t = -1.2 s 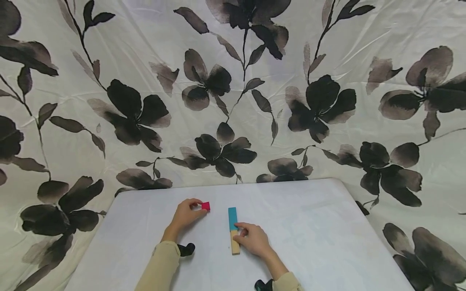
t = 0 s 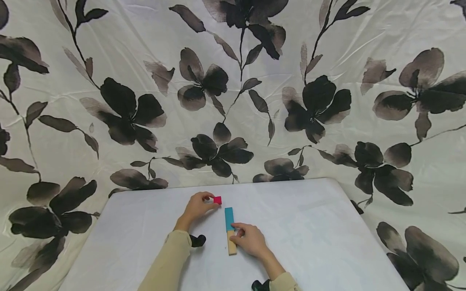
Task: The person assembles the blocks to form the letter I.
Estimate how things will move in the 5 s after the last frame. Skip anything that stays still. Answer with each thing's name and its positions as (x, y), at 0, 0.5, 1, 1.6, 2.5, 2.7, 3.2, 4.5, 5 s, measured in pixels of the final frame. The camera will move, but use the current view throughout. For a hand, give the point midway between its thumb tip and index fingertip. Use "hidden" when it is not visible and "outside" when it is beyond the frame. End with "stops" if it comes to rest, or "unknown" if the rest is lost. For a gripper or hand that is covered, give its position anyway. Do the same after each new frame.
small red cube block: (218, 200) (222, 202) (224, 202) (227, 199) stops

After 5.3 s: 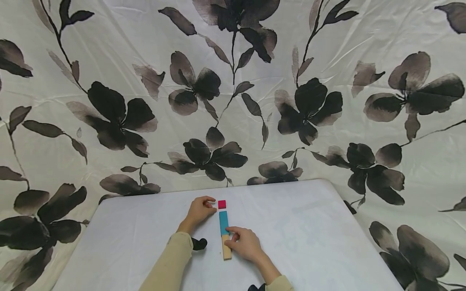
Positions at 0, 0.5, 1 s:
left hand: (210, 204) (205, 208) (193, 214)

